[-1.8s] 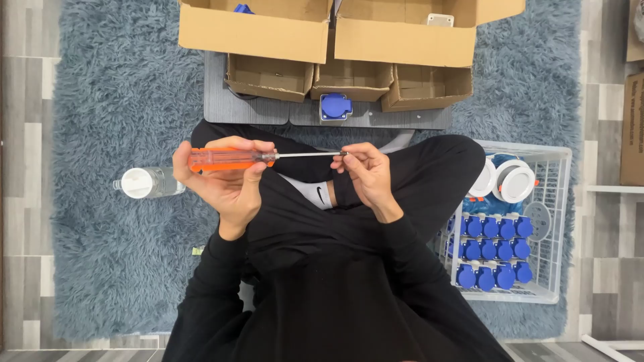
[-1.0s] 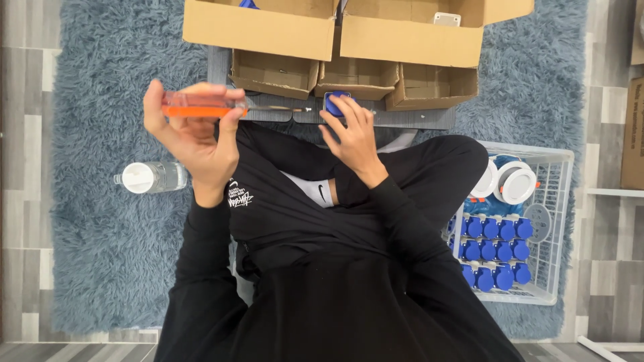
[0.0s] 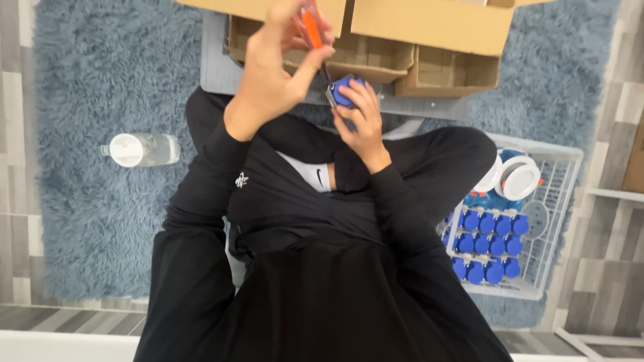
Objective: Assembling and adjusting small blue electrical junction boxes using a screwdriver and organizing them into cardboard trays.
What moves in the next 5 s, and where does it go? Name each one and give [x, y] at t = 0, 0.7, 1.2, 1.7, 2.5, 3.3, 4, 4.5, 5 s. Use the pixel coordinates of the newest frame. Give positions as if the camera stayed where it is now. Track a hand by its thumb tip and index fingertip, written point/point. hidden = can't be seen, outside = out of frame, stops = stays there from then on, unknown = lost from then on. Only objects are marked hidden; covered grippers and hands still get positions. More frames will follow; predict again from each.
orange-handled screwdriver: [317, 45] [338, 39] [336, 44] [338, 45] [347, 50] [346, 45] [347, 43] [351, 46] [353, 47]
left hand: [329, 52]/outside [350, 47]/[357, 1] [359, 55]/[357, 9] [364, 53]/[361, 9] [351, 40]/[371, 4] [353, 41]/outside [353, 40]/outside [356, 42]/[374, 2] [354, 36]/outside

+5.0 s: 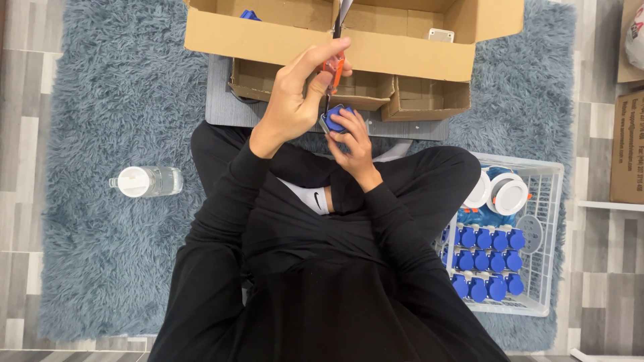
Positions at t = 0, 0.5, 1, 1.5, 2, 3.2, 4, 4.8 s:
left hand: [334, 72]/[346, 44] [337, 76]/[344, 44] [335, 74]/[346, 43] [333, 71]/[346, 40] [340, 77]/[352, 46] [354, 93]/[351, 52] [342, 75]/[353, 45] [348, 85]/[346, 43]

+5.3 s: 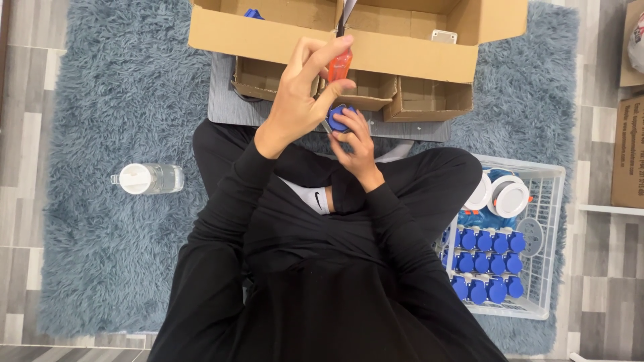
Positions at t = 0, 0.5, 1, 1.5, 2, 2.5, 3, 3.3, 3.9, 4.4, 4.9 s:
orange-handled screwdriver: [338, 73] [342, 73] [339, 69] [340, 180] [343, 242] [333, 251] stops
blue-lidded white junction box: [340, 119] [341, 120] [339, 119] [339, 118] [338, 117] [341, 118] [337, 159] [334, 172] [338, 176] [335, 179] [342, 178]
left hand: [353, 85]/[350, 43] [349, 93]/[350, 35] [346, 82]/[343, 24] [345, 200]/[365, 160] [340, 255]/[364, 237] [349, 235]/[359, 218] [300, 151]/[321, 148] [315, 162]/[330, 153] [330, 179]/[331, 153] [328, 180]/[332, 158] [339, 197]/[337, 159]
right hand: [330, 136]/[336, 139] [330, 135]/[336, 139] [330, 136]/[336, 139] [328, 134]/[333, 133] [335, 128]/[342, 124] [329, 129]/[350, 108] [335, 169]/[352, 144] [332, 187]/[349, 158] [335, 186]/[343, 157] [333, 198]/[340, 165] [342, 188]/[346, 161]

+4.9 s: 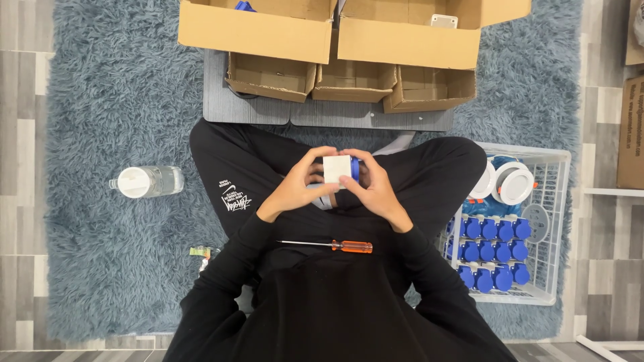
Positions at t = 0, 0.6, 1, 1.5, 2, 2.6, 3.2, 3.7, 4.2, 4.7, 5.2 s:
left hand: [338, 189]/[335, 150] [333, 181]/[334, 155] [335, 191]/[335, 159] [324, 174]/[329, 153] [332, 189]/[330, 155] [330, 187]/[327, 153] [337, 192]/[336, 161] [332, 187]/[331, 153] [335, 192]/[336, 158] [335, 202]/[338, 162] [337, 194]/[337, 161]
right hand: [341, 180]/[345, 151] [335, 189]/[341, 153] [353, 168]/[344, 152] [335, 190]/[338, 161] [337, 188]/[341, 154] [336, 193]/[343, 155] [349, 176]/[344, 152] [338, 193]/[344, 158] [346, 185]/[345, 161] [347, 186]/[351, 156] [352, 180]/[352, 150]

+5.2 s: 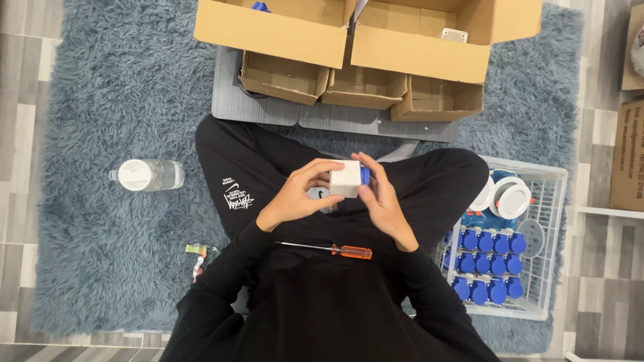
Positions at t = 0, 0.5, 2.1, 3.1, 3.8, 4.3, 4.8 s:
blue-lidded white junction box: [348, 178] [350, 183] [524, 289] [514, 280] stops
blue socket cover: [261, 7] [261, 7] [261, 7] [261, 7] [289, 4] [310, 1] [295, 147]
left hand: [342, 198]/[343, 165] [337, 190]/[343, 161] [354, 192]/[362, 178] unknown
right hand: [357, 185]/[358, 155] [351, 196]/[355, 169] [520, 290]/[530, 280] [450, 199]/[469, 188] [423, 181]/[445, 170] [436, 171]/[453, 162] [448, 31]/[459, 25]

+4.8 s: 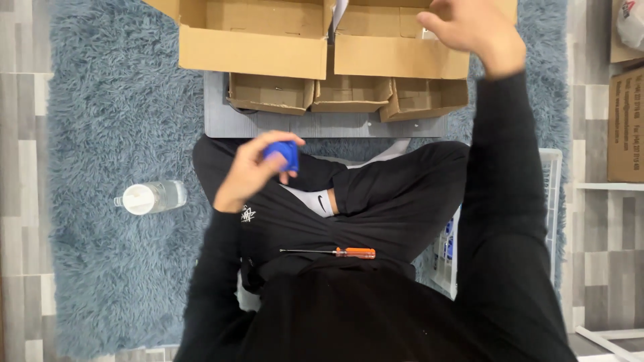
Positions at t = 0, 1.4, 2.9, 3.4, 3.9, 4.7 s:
blue socket cover: [281, 156] [319, 185] [318, 185] [329, 188] [310, 192] [327, 152]
white junction box base: [430, 33] [435, 72] [341, 186] [347, 187] [325, 186] [343, 146]
left hand: [285, 165]/[292, 136] [323, 209]/[326, 168] [330, 201]/[322, 167] [338, 207]/[334, 171] [325, 193]/[322, 156] [345, 149]/[336, 120]
right hand: [426, 19]/[438, 11] [447, 96]/[470, 49] [326, 208]/[335, 166] [332, 202]/[338, 168] [314, 203]/[318, 173] [324, 95]/[342, 110]

